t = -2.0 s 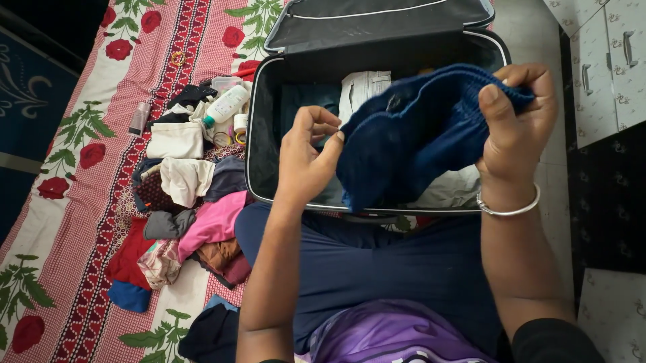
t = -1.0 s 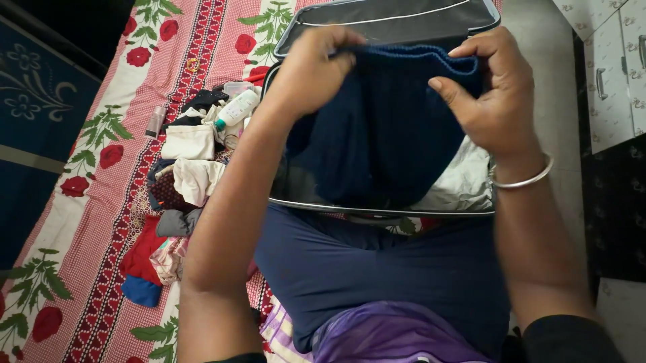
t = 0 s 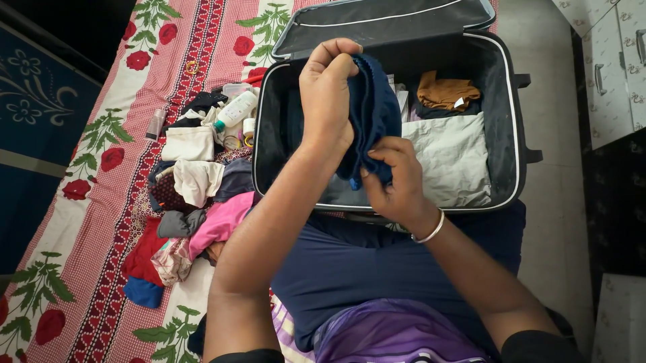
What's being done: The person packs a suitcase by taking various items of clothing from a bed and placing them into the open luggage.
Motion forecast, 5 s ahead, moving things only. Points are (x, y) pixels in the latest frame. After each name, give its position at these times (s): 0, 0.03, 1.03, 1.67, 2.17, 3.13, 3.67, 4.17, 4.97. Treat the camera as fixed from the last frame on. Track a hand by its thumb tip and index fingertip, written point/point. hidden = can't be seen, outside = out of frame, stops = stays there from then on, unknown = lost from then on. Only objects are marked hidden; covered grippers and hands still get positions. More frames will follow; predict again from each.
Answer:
blue shorts: (371, 119) (371, 119) (415, 140) (377, 135) (315, 102) (384, 139) (382, 133) (382, 137) (380, 144)
left hand: (351, 62)/(355, 48) (351, 62)/(355, 49) (409, 145)/(386, 66) (377, 103)/(362, 59) unknown
right hand: (364, 168)/(375, 151) (361, 170)/(374, 152) (425, 112)/(444, 83) (389, 166)/(389, 137) (409, 172)/(407, 161) (459, 111)/(466, 99) (447, 108)/(454, 91) (441, 109)/(439, 103) (459, 198)/(464, 194)

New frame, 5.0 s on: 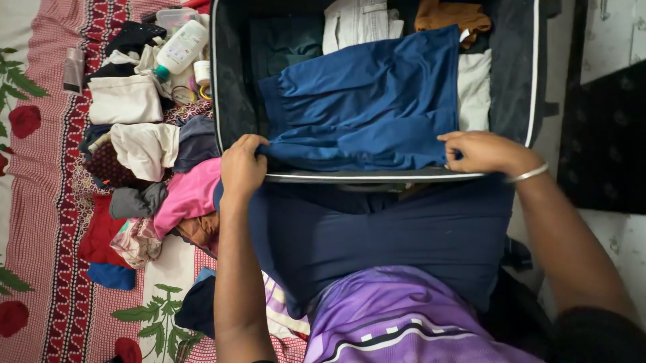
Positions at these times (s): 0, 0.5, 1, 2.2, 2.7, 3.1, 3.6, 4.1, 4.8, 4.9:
blue shorts: (361, 106) (366, 107) (362, 92) (366, 80) (369, 103) (363, 88) stops
left hand: (259, 155)/(264, 144) (261, 156)/(266, 144) (251, 109)/(251, 102) (257, 93)/(248, 79) (217, 116)/(208, 95) (264, 80)/(256, 70) (280, 85)/(263, 80) (275, 77)/(269, 79) (269, 80)/(263, 80) (272, 89)/(256, 87)
right hand: (450, 166)/(455, 160) (452, 158)/(448, 141) (465, 65)/(467, 52) (481, 22)/(491, 9) (547, 33)/(562, 24) (459, 28)/(467, 17) (447, 35)/(459, 36) (448, 48)/(453, 56) (457, 54)/(467, 50) (451, 66)/(467, 57)

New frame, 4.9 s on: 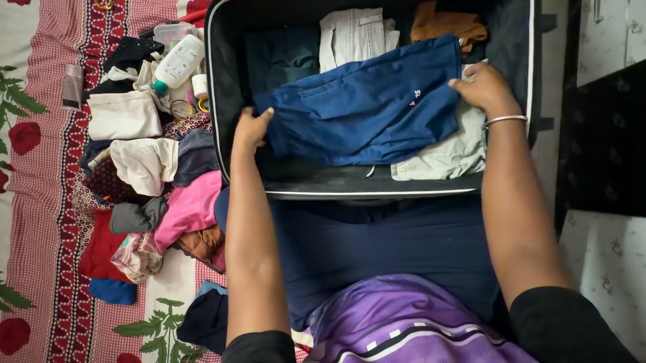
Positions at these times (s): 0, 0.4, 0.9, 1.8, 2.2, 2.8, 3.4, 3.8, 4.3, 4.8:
blue shorts: (363, 106) (359, 111) (360, 114) (385, 150) (389, 134) (366, 97) (363, 88) stops
left hand: (273, 111)/(258, 108) (287, 150)/(269, 144) (288, 156)/(276, 151) (215, 149)/(224, 121) (252, 155)/(248, 139) (261, 95)/(254, 92) (281, 114)/(265, 113) (283, 113)/(267, 115) (270, 105)/(269, 109) (267, 110)/(259, 112)
right hand: (451, 84)/(467, 75) (430, 132)/(452, 121) (436, 138)/(447, 123) (534, 148)/(536, 121) (514, 140)/(518, 130) (471, 42)/(484, 29) (435, 104)/(451, 97) (413, 140)/(414, 126) (418, 136)/(421, 134) (425, 121)/(434, 113)

